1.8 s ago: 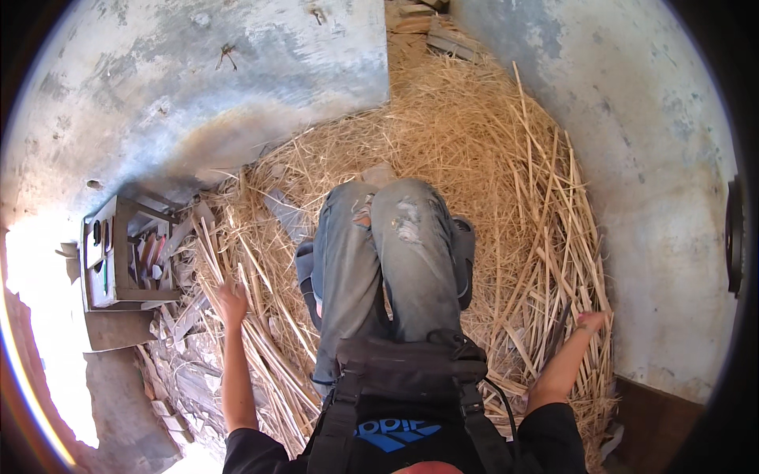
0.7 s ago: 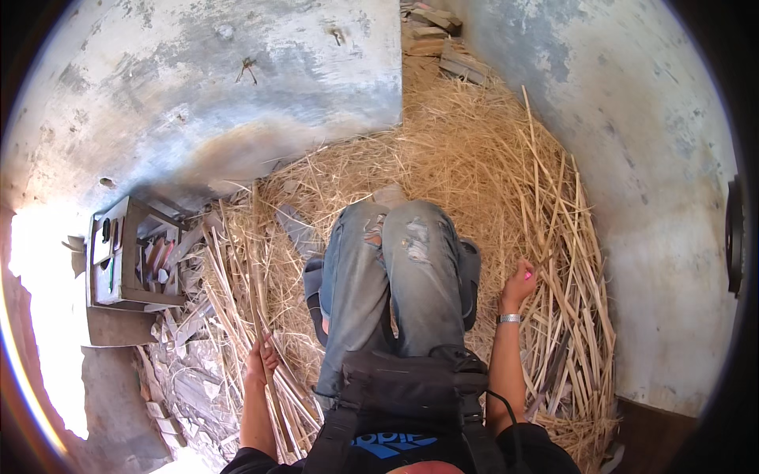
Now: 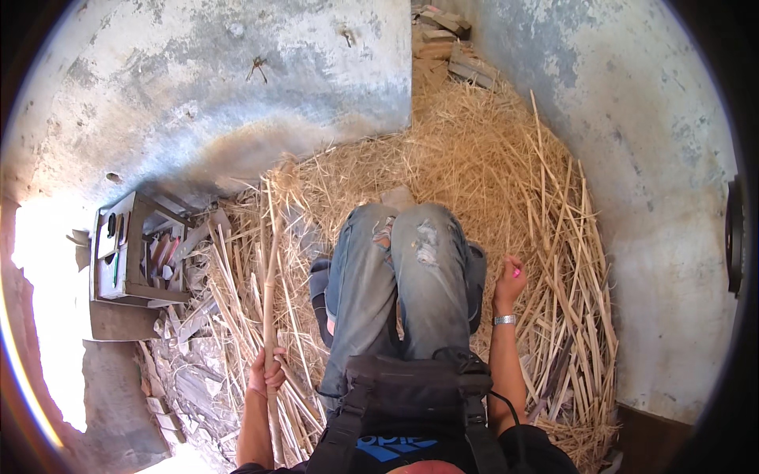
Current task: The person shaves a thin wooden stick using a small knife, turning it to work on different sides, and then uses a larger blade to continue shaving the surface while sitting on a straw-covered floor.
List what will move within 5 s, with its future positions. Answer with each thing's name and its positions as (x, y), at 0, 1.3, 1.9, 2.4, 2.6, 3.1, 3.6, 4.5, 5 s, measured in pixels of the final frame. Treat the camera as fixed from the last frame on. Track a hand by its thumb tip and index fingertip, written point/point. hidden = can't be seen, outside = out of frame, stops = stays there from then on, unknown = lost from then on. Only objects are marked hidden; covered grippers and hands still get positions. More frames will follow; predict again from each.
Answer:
long split bamboo stick: (269, 310) (164, 249) (293, 174) (298, 142) (288, 140) (315, 89) (273, 116) (324, 92) (335, 89)
small pink-handled knife: (517, 270) (501, 316) (489, 310) hidden hidden hidden hidden hidden hidden
machete with wooden handle: (556, 373) (556, 373) (556, 373) (561, 372) (569, 366) (680, 255) (645, 157) (491, 254) (579, 193)
thin bamboo strip: hidden hidden hidden hidden hidden hidden hidden (502, 296) (636, 288)
left hand: (259, 346)/(282, 350) (188, 311)/(199, 290) (260, 225)/(262, 217) (292, 140)/(286, 138) (282, 137)/(277, 134) (346, 109)/(344, 108) (251, 66)/(254, 68) (294, 35)/(307, 60) (310, 25)/(319, 51)
right hand: (507, 259)/(506, 259) (498, 320)/(497, 323) (546, 344)/(559, 347) (539, 390)/(551, 397) (552, 390)/(562, 392) (670, 297)/(670, 302) (650, 193)/(650, 196) (489, 287)/(494, 282) (607, 245)/(606, 235)

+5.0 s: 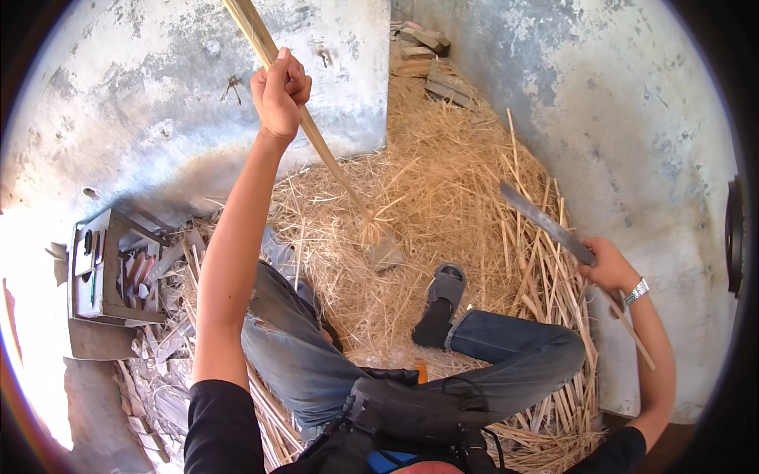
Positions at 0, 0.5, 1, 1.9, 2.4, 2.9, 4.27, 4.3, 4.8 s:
long split bamboo stick: (305, 120) (310, 119) (324, 123) (306, 131) (325, 122) (310, 127) (328, 131) (330, 130) (324, 134)
machete with wooden handle: (555, 231) (607, 216) (378, 222) (383, 252) (391, 256) (407, 204) (418, 213) (396, 252) (428, 173)
left hand: (281, 50)/(289, 78) (276, 45)/(292, 74) (289, 41)/(312, 75) (270, 53)/(291, 88) (276, 50)/(299, 85) (267, 53)/(298, 76) (300, 52)/(324, 82) (304, 50)/(327, 81) (291, 57)/(315, 85)
right hand: (584, 267)/(583, 257) (617, 255)/(620, 243) (386, 262)/(395, 244) (391, 275)/(391, 290) (391, 284)/(395, 291) (402, 246)/(400, 262) (399, 265)/(403, 266) (395, 277)/(401, 280) (398, 250)/(400, 257)

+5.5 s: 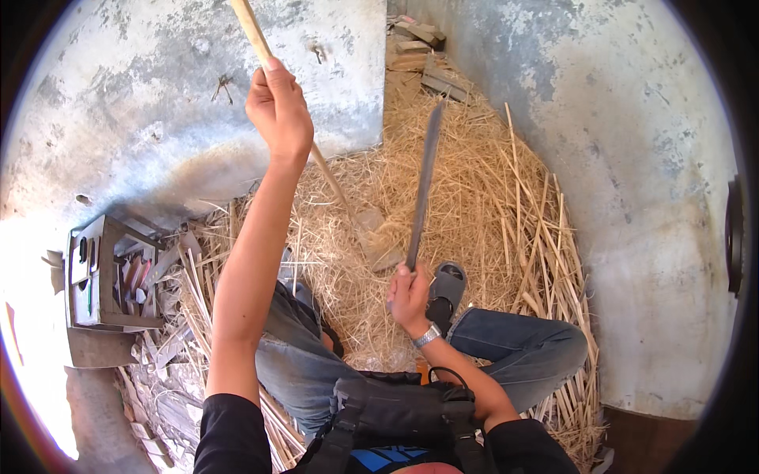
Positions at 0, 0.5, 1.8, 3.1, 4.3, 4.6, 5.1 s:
long split bamboo stick: (306, 137) (319, 132) (318, 140) (312, 137) (222, 134) (209, 146) (269, 134)
machete with wooden handle: (421, 207) (386, 222) (404, 213) (410, 226) (394, 251) (445, 255) (449, 240)
left hand: (272, 58)/(292, 84) (292, 46)/(302, 70) (290, 52)/(298, 79) (279, 60)/(294, 85) (141, 104)/(172, 111) (121, 118)/(157, 128) (213, 83)/(254, 107)
right hand: (403, 267)/(399, 273) (390, 263)/(391, 278) (401, 252)/(398, 270) (402, 267)/(401, 281) (398, 290)/(400, 302) (433, 278)/(430, 290) (430, 272)/(425, 282)

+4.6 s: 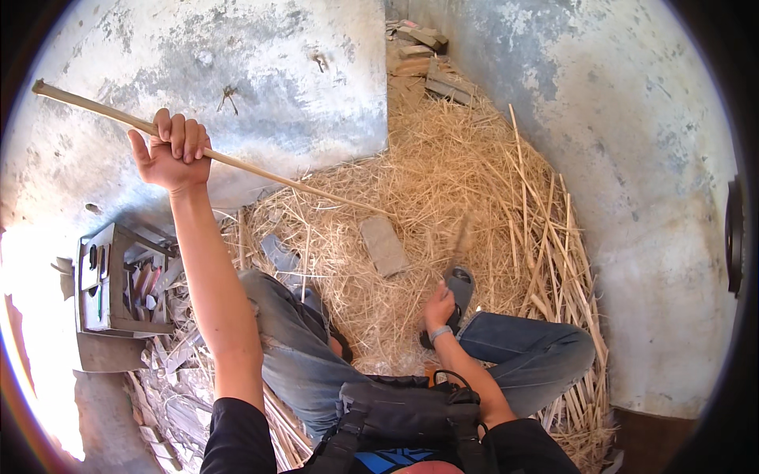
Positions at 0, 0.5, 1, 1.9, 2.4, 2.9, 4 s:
long split bamboo stick: (216, 155) (273, 144) (297, 140) (313, 146) (303, 147) (304, 154) (305, 159)
machete with wooden handle: (453, 258) (457, 244) (396, 244) (416, 186) (401, 236) (397, 256) (392, 256)
left hand: (128, 130)/(164, 139) (217, 95)/(257, 117) (255, 85)/(285, 113) (268, 76)/(291, 110) (257, 85)/(287, 112) (261, 84)/(290, 113) (254, 89)/(284, 116)
right hand: (442, 282)/(439, 294) (438, 277)/(433, 286) (398, 277)/(403, 288) (396, 258)/(401, 257) (396, 274)/(395, 285) (394, 284)/(396, 294) (386, 298)/(392, 301)

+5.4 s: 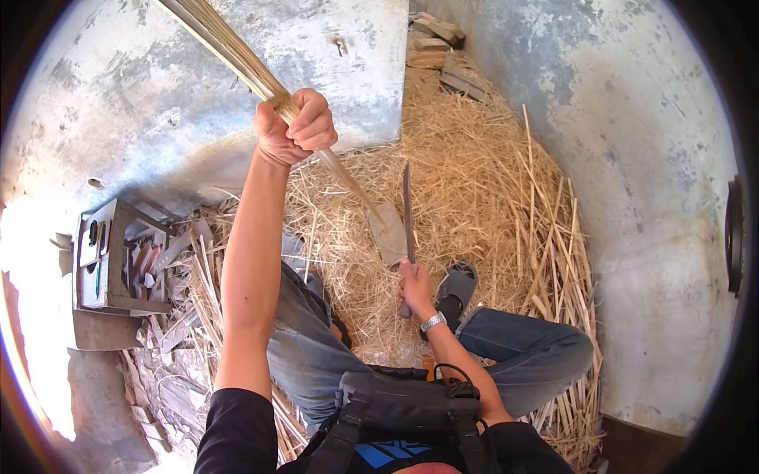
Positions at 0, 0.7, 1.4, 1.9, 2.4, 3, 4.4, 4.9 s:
long split bamboo stick: (312, 139) (337, 133) (344, 130) (341, 123) (359, 118) (421, 119) (373, 113) (362, 86)
machete with wooden handle: (409, 230) (438, 195) (404, 253) (417, 203) (420, 220) (560, 170) (431, 175) (402, 199)
left hand: (248, 102)/(293, 129) (311, 61)/(317, 106) (319, 62)/(322, 103) (334, 81)/(352, 94) (365, 111)/(367, 110) (388, 131)/(407, 134) (363, 58)/(368, 47) outside
right hand: (405, 263)/(405, 277) (413, 254)/(408, 262) (408, 272)/(405, 283) (411, 247)/(409, 261) (402, 263)/(406, 270) (493, 170)/(499, 169) (425, 229)/(425, 239) (408, 276)/(403, 255)

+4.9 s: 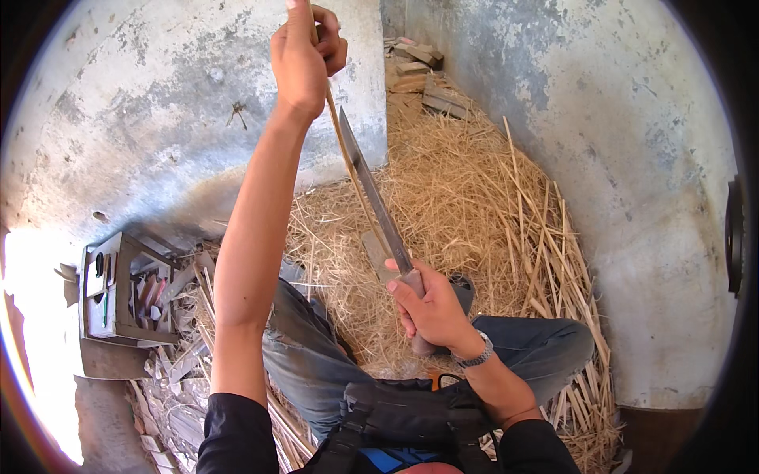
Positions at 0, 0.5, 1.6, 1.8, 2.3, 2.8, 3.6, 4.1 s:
long split bamboo stick: (336, 121) (345, 124) (355, 116) (346, 119) (365, 127) (356, 123) (360, 122) (350, 128)
machete with wooden handle: (382, 216) (402, 222) (405, 240) (403, 241) (416, 249) (616, 165) (524, 160) (401, 250)
left hand: (293, 3)/(333, 27) outside/(307, 43) outside/(347, 31) outside outside outside outside outside
right hand: (394, 283)/(389, 266) (427, 271)/(412, 267) (423, 314)/(412, 311) (430, 316)/(419, 314) (433, 312)/(431, 305) (590, 238)/(535, 231) (534, 213)/(489, 218) (423, 294)/(408, 318)

